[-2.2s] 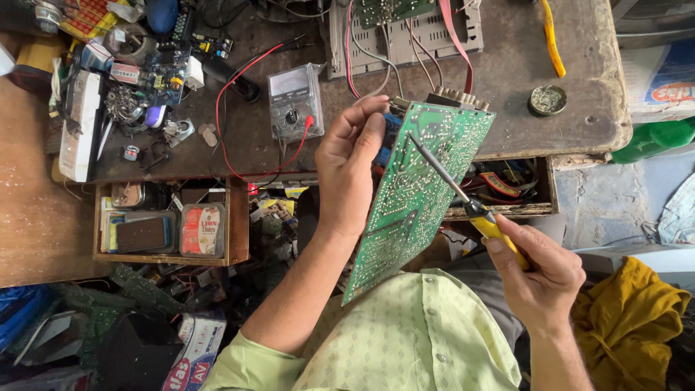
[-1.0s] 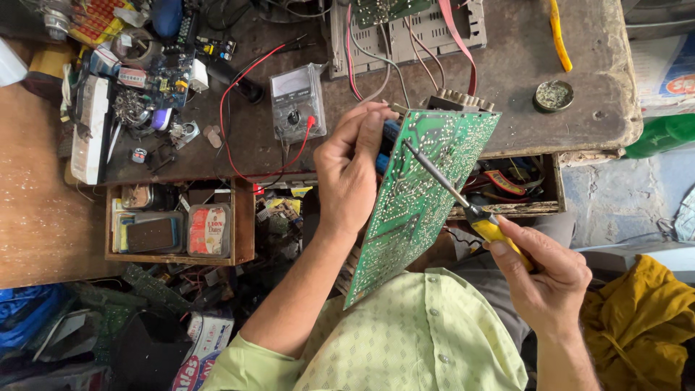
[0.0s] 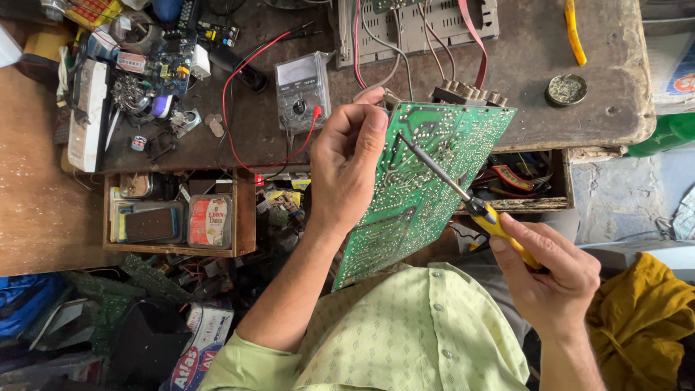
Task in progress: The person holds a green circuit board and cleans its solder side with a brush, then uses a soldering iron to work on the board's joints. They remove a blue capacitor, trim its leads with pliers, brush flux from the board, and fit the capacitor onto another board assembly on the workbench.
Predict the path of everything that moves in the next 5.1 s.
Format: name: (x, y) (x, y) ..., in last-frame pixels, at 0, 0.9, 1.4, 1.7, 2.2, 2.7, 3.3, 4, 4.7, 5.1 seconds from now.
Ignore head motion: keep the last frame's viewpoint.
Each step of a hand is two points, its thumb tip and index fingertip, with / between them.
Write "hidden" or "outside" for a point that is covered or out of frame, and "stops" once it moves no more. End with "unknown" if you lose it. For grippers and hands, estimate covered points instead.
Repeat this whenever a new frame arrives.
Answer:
green circuit board: (421, 187) (422, 186) (422, 186) (422, 186) (422, 182) (412, 176) stops
yellow-handled soldering iron: (479, 209) (490, 203) (493, 205) (492, 205) (492, 201) (524, 188) (489, 201) (482, 197) stops
left hand: (378, 121)/(384, 121) (382, 124)/(387, 107) (383, 124)/(390, 118) (383, 120)/(392, 123) (384, 117)/(388, 126) (342, 107)/(366, 102) (331, 106)/(353, 98) (336, 107)/(353, 99) stops
right hand: (500, 237)/(511, 215) (514, 239)/(523, 211) (519, 238)/(528, 212) (519, 236)/(527, 212) (522, 236)/(532, 211) (527, 227)/(548, 202) (514, 229)/(526, 206) (509, 227)/(518, 205) (512, 233)/(522, 210) (511, 232)/(520, 210)

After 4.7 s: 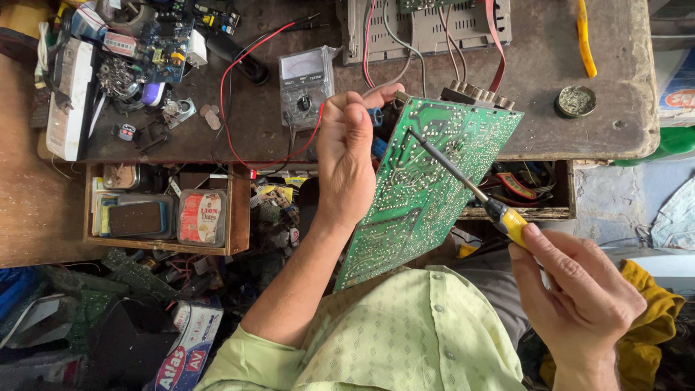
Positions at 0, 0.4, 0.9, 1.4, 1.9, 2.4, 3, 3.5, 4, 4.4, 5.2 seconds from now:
green circuit board: (427, 187) (427, 188) (428, 185) (419, 188) (423, 188) (415, 176) stops
yellow-handled soldering iron: (496, 210) (497, 209) (516, 212) (581, 181) (605, 140) (486, 200) (468, 191) stops
left hand: (354, 112)/(370, 101) (355, 112)/(369, 102) (357, 111)/(371, 104) (337, 113)/(353, 114) (337, 120)/(351, 121) (331, 90)/(351, 93) (332, 97)/(353, 96) stops
right hand: (523, 245)/(537, 224) (522, 244)/(535, 223) (547, 254)/(560, 235) (599, 215)/(606, 199) (618, 157)/(626, 144) (515, 234)/(523, 213) (494, 225)/(499, 202) (493, 227)/(497, 205) (492, 226)/(499, 206) (495, 228)/(502, 208) (496, 231)/(502, 210)

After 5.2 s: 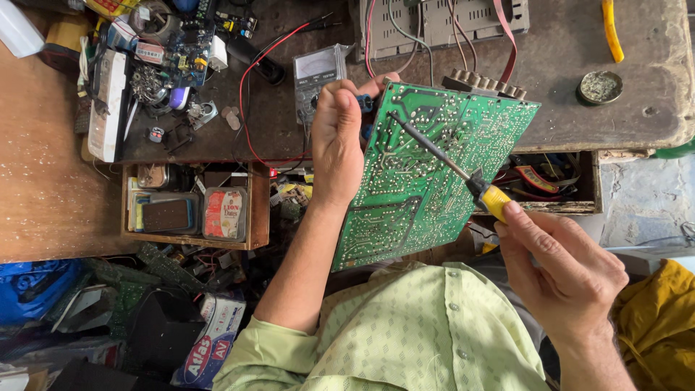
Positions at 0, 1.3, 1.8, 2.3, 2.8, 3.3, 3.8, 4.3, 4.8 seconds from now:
green circuit board: (427, 174) (409, 158) (461, 153) (453, 150) (435, 139) stops
yellow-handled soldering iron: (480, 188) (532, 178) (625, 175) (616, 174) outside (634, 144) (630, 190) (570, 251) (548, 253)
small blue capacitor: hidden hidden hidden hidden (297, 152) (304, 163) (468, 163) (474, 151) (475, 151)
left hand: (342, 94)/(362, 92) (301, 95)/(331, 95) (348, 83)/(373, 94) (346, 83)/(366, 84) (286, 153)/(292, 151) (304, 161)/(294, 159) (466, 167)/(470, 151) (472, 157)/(474, 142) (472, 160)/(475, 139)
right hand: (508, 225)/(513, 202) (515, 205)/(509, 206) (598, 202)/(591, 204) (589, 197)/(582, 197) outside (651, 158)/(642, 154) (650, 217)/(647, 207) (589, 288)/(603, 266) (562, 280)/(575, 266)

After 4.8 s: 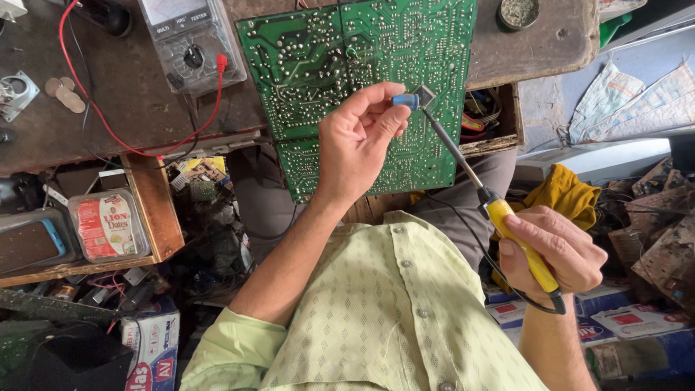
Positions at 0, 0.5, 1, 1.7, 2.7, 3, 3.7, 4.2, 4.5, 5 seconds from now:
yellow-handled soldering iron: (491, 202) (492, 200) (505, 198) (546, 148) (484, 186) (479, 186) (621, 121) (449, 179) hidden hidden
small blue capacitor: (405, 101) (411, 100) (435, 84) (415, 83) (405, 86) (404, 89) (390, 134) (344, 167) (284, 186) (252, 194)
left hand: (404, 113)/(403, 87) (410, 109)/(408, 87) (434, 94)/(436, 71) (414, 97)/(411, 69) (389, 74)/(397, 102) (390, 78)/(397, 103) (389, 146)/(382, 120) (342, 176)/(331, 156) (287, 198)/(274, 178) (254, 207)/(238, 187)
right hand: (507, 227)/(517, 211) (507, 222)/(513, 210) (511, 219)/(515, 216) (557, 168)/(569, 164) (501, 211)/(510, 198) (491, 207)/(500, 201) (641, 203)/(642, 161) (437, 170)/(441, 161) (402, 124)/(400, 116) (406, 114)/(399, 106)

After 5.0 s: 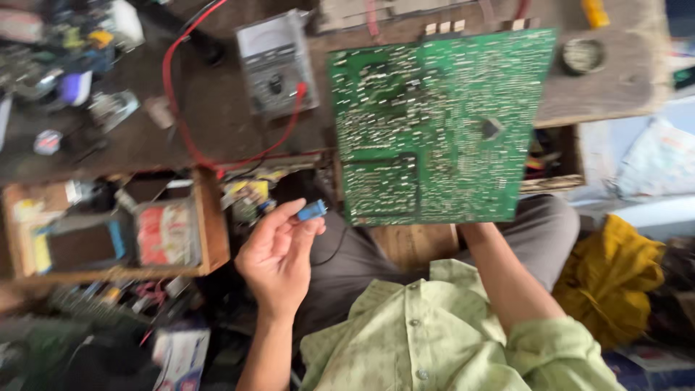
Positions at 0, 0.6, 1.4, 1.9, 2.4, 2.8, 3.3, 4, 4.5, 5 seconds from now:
small blue capacitor: (312, 211) (340, 186) (350, 168) (370, 164) (312, 184) (462, 278) hidden hidden hidden (462, 209)
mustard yellow cloth: (610, 285) (610, 285) (633, 282) (682, 311) (585, 331) (475, 314) (389, 329) (411, 292) (433, 277) (464, 276)
left hand: (312, 224)/(300, 203) (339, 199)/(328, 173) (350, 178)/(340, 155) (368, 177)/(360, 153) (312, 195)/(304, 173) (456, 293)/(460, 272) (466, 379)/(510, 307) (468, 295)/(443, 203) (437, 252)/(429, 205) (442, 230)/(434, 201)
right hand: (456, 151)/(449, 143) (608, 279)/(628, 274) (587, 290)/(610, 294) (685, 302)/outside (541, 256)/(544, 242) (536, 265)/(539, 248) (508, 240)/(507, 222) (492, 222)/(487, 204) (488, 224)/(479, 204) (487, 226)/(479, 206)

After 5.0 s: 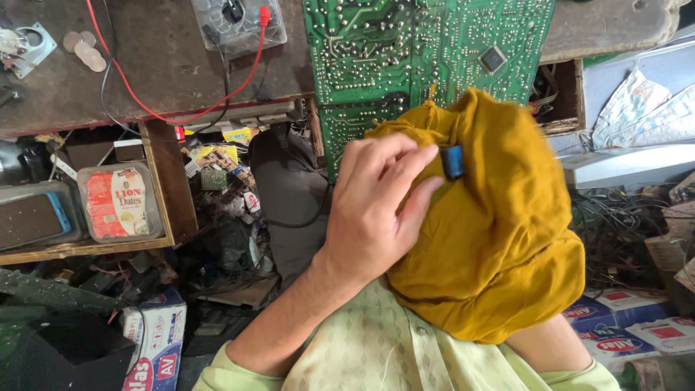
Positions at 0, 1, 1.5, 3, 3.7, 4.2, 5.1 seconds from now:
small blue capacitor: (453, 161) (464, 157) hidden (454, 171) (462, 191) (382, 125) (378, 138)
mustard yellow cloth: (489, 223) (492, 226) (494, 233) (488, 221) (498, 236) (619, 243) (603, 236)
left hand: (438, 180)/(431, 146) (441, 189)/(427, 156) (454, 187)/(435, 164) (449, 186)/(460, 151) (456, 198)/(470, 170) (390, 138)/(387, 107) (384, 148)/(377, 130)
right hand: (479, 178)/(470, 158) (492, 166)/(477, 147) (489, 156)/(473, 138) (482, 166)/(480, 139) (499, 171)/(495, 148) (640, 241)/(644, 231) (637, 228)/(642, 220)

